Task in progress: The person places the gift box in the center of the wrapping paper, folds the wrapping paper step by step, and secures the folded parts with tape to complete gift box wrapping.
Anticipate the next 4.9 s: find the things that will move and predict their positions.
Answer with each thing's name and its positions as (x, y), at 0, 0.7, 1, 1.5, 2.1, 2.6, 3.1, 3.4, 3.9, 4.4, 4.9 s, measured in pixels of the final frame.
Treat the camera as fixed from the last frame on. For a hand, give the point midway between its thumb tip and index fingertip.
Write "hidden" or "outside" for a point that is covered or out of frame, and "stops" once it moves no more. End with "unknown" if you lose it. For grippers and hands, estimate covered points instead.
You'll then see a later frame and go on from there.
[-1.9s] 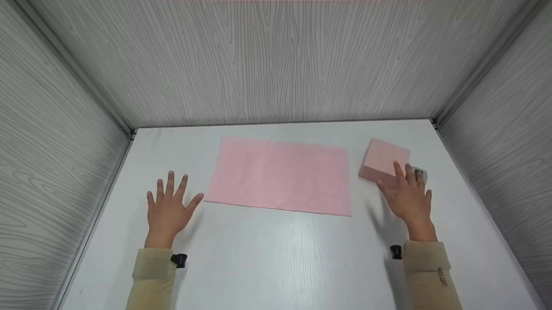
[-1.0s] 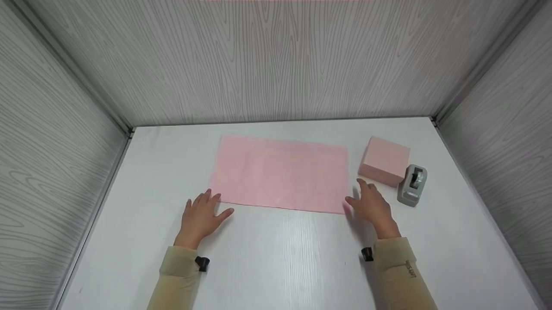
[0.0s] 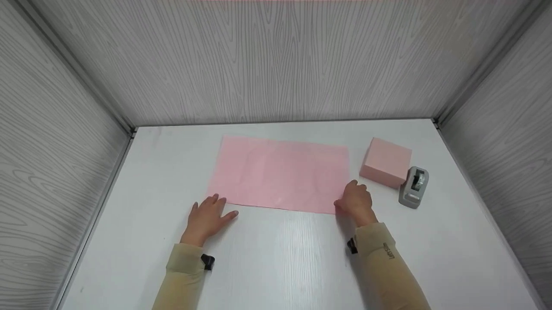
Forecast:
pink wrapping paper: (281, 174) (281, 174) (283, 174) (282, 174) (282, 174) (282, 176) (285, 192) (288, 203) (291, 211) (290, 211) (291, 215)
left hand: (227, 201) (227, 202) (225, 199) (214, 187) (211, 190) (205, 188) (208, 207) (213, 223) (214, 233) (233, 216) (233, 223)
right hand: (342, 190) (340, 194) (348, 186) (347, 187) (345, 186) (345, 188) (351, 194) (352, 209) (355, 217) (337, 208) (337, 213)

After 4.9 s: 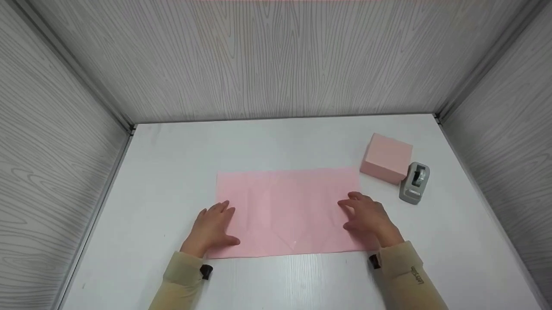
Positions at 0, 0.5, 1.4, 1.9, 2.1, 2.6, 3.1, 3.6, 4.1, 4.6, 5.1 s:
pink gift box: (386, 158) (386, 158) (386, 158) (386, 158) (386, 158) (380, 153) (375, 151) (345, 145) (315, 150) (306, 151) (303, 148)
right hand: (337, 209) (338, 214) (346, 199) (386, 161) (392, 157) (387, 156) (386, 154) (360, 145) (332, 144) (321, 146) (319, 143)

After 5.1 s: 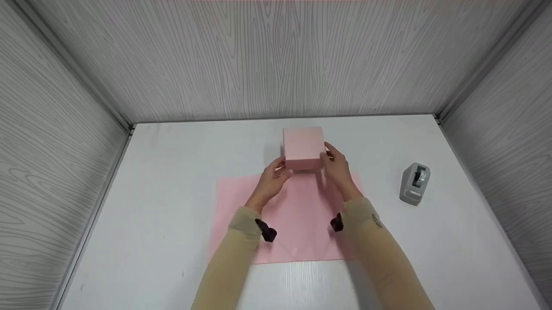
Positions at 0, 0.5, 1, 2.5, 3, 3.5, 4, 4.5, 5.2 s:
pink wrapping paper: (292, 217) (292, 217) (292, 217) (291, 217) (290, 207) stops
pink gift box: (304, 148) (299, 153) (294, 173) (291, 194) (290, 183) (290, 185) (290, 190) stops
left hand: (285, 159) (271, 153) (269, 175) (266, 193) (266, 182) (266, 185) (268, 190) stops
right hand: (320, 143) (316, 150) (310, 172) (307, 187) (305, 175) (304, 178) (305, 183) stops

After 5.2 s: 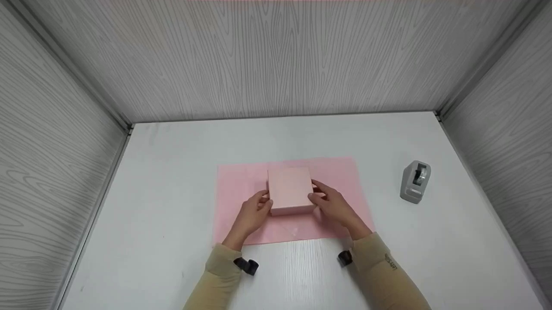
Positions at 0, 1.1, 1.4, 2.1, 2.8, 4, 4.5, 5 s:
pink wrapping paper: (291, 206) (291, 206) (291, 206) (291, 206) (291, 206) (289, 201) (284, 200) (277, 196)
left hand: (268, 191) (267, 190) (264, 191) (257, 208) (257, 205) (254, 190) (275, 183) (288, 176)
right hand: (306, 183) (306, 182) (308, 183) (329, 199) (358, 198) (347, 185) (316, 187) (300, 191)

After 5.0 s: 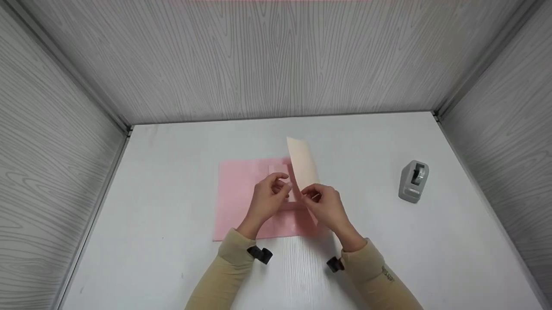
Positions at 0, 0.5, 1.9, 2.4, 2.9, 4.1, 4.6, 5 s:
left hand: (287, 177) (283, 175) (270, 177) (274, 179) (275, 177) (276, 184) stops
right hand: (299, 191) (290, 193) (299, 179) (302, 179) stops

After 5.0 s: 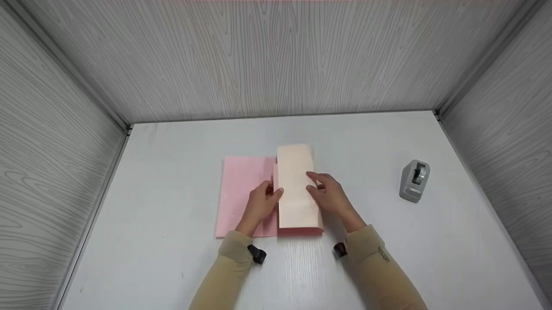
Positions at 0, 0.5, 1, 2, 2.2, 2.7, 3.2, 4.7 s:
pink wrapping paper: (276, 192) (276, 192) (276, 193) (276, 193) (276, 192) (276, 193) (277, 191) (290, 189)
left hand: (277, 184) (265, 181) (234, 190) (219, 202) (221, 201) (219, 196) (219, 192) (262, 176)

